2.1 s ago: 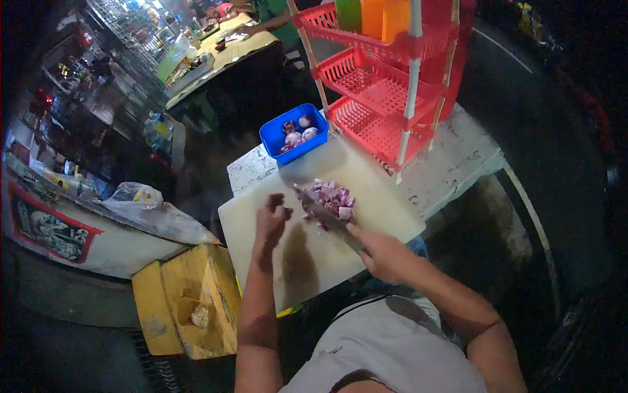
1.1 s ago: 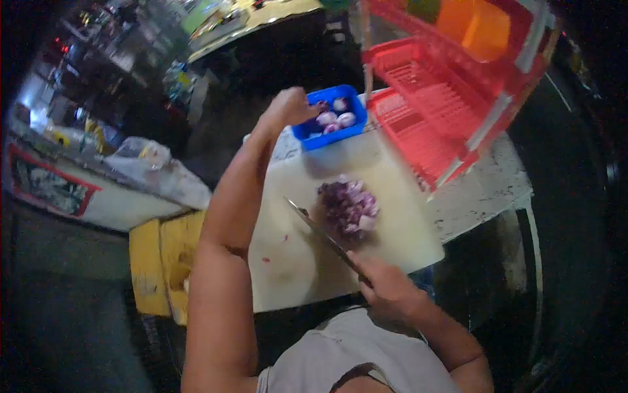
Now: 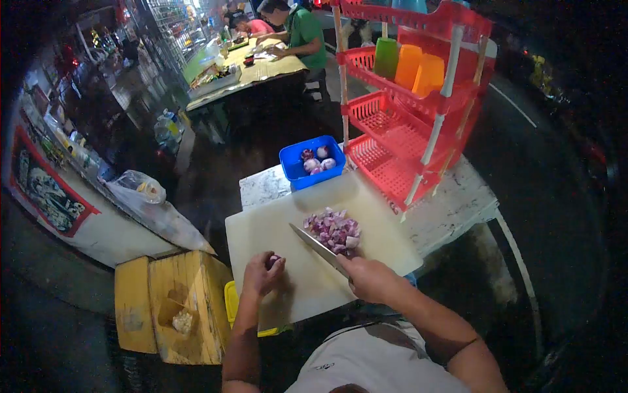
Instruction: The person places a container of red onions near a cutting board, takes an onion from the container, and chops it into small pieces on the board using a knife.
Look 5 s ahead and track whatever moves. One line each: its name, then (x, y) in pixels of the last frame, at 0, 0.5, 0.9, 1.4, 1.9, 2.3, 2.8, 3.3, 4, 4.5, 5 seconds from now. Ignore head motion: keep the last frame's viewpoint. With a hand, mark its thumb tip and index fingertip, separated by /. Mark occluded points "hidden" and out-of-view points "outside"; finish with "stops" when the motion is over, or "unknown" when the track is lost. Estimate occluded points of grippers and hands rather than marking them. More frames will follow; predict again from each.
kitchen knife with green handle: (326, 253) (331, 257) (327, 260) (347, 271) (335, 257) (292, 266) (286, 264) (281, 262) (324, 245) (322, 249) (324, 259)
peeled red onion: (274, 261) (275, 262) (276, 260) (277, 260) (277, 260) (276, 261) (277, 259) (272, 265) (296, 247) (290, 266) (296, 265)
left hand: (284, 259)/(271, 251) (283, 265)/(271, 255) (282, 258)/(269, 244) (311, 234)/(304, 222) (264, 262)/(265, 257) (273, 257)/(267, 256) (273, 261)/(268, 260) (276, 262)/(269, 259) (295, 257)/(292, 243) (282, 263)/(276, 257) (299, 270)/(297, 259)
right hand: (353, 279)/(343, 257) (355, 282)/(349, 263) (363, 292)/(349, 273) (376, 301)/(369, 280) (366, 283)/(357, 260) (339, 290)/(315, 265) (340, 294)/(307, 266) (317, 285)/(298, 261) (354, 271)/(345, 250) (347, 271)/(342, 252) (356, 281)/(346, 261)

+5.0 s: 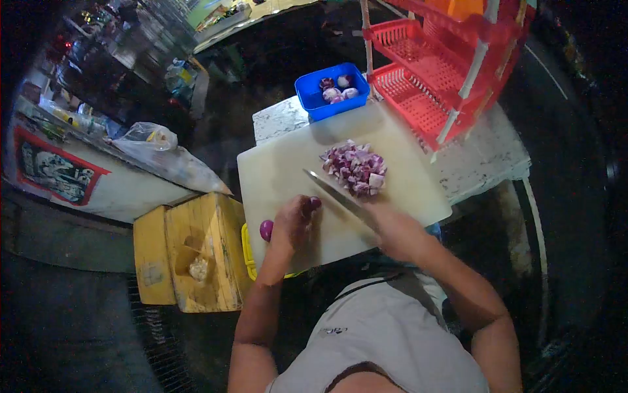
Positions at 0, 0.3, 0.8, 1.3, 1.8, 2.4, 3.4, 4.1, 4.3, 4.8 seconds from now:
kitchen knife with green handle: (343, 199) (347, 215) (351, 214) (353, 212) (349, 215) (346, 218) stops
left hand: (315, 211)/(313, 198) (312, 204)/(303, 191) (313, 204)/(310, 185) (314, 204)/(315, 190) stops
right hand: (378, 227)/(368, 202) (398, 247)/(375, 216) (406, 246)/(380, 215) (410, 241)/(382, 215) (410, 245)/(379, 215) (403, 244)/(372, 218) (410, 241)/(375, 217) (410, 248)/(373, 221) (408, 250)/(372, 222) (404, 246)/(371, 220)

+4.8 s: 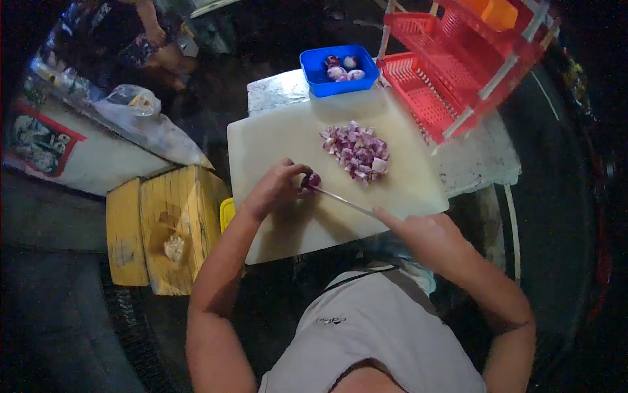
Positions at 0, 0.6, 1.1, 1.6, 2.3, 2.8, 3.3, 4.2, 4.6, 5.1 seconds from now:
kitchen knife with green handle: (349, 203) (344, 208) (345, 209) (383, 197) (355, 184) (355, 182) (343, 176) (340, 170) (340, 183) (334, 182)
peeled red onion: (311, 181) (311, 181) (312, 181) (308, 186) (329, 176) (329, 174) (329, 175) (323, 177) (319, 185) (320, 188)
left hand: (308, 188)/(312, 169) (297, 191)/(310, 171) (298, 189)/(312, 170) (321, 195)/(309, 180) (332, 183)/(326, 169) (335, 179)/(331, 171) (331, 182)/(328, 168) (330, 183)/(321, 168) (323, 190)/(319, 174) (321, 189)/(318, 178)
right hand: (410, 236)/(380, 206) (407, 243)/(374, 214) (403, 238)/(373, 210) (424, 226)/(420, 215) (395, 234)/(381, 199) (408, 238)/(386, 202) (389, 225)/(367, 190) (377, 210)/(359, 174) (385, 233)/(366, 195) (385, 239)/(360, 198)

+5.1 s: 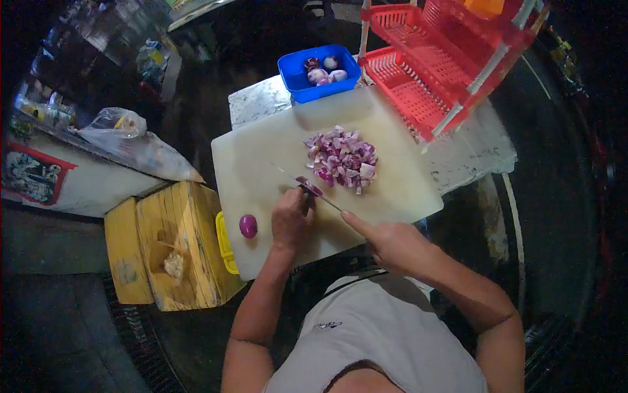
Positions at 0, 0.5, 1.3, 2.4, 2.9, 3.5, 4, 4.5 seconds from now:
kitchen knife with green handle: (320, 196) (316, 180) (329, 172) (371, 181) (415, 209) (347, 206) (351, 201) (341, 198)
peeled red onion: (307, 199) (314, 187) hidden hidden hidden hidden hidden hidden
red onion half: (248, 226) (248, 226) (245, 226) (277, 192) (278, 192) (279, 193) (277, 190) (261, 182)
left hand: (309, 201)/(304, 190) (314, 191)/(306, 179) (247, 218)/(233, 205) (339, 180)/(340, 149) (309, 161)/(318, 141) (271, 192)/(273, 172) (281, 186)/(273, 172) (265, 180)/(260, 174)
right hand: (377, 248)/(348, 209) (360, 215)/(340, 181) (363, 210)/(352, 175) (410, 227)/(405, 202) (453, 255)/(448, 227) (381, 237)/(371, 215) (374, 228)/(372, 215) (358, 217)/(350, 204)

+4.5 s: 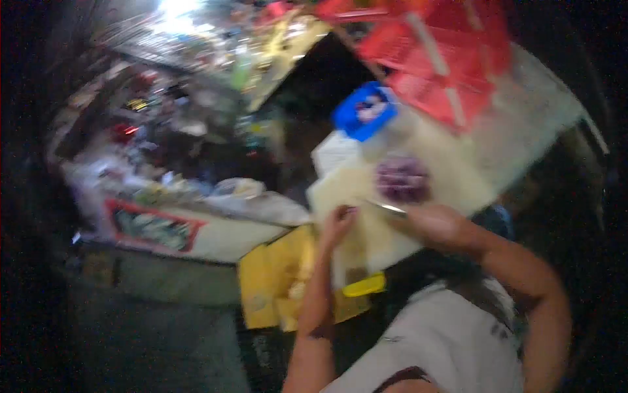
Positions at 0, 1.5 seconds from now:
kitchen knife with green handle: (389, 209) (369, 213)
right hand: (402, 221)/(401, 213) (415, 218)/(385, 209)

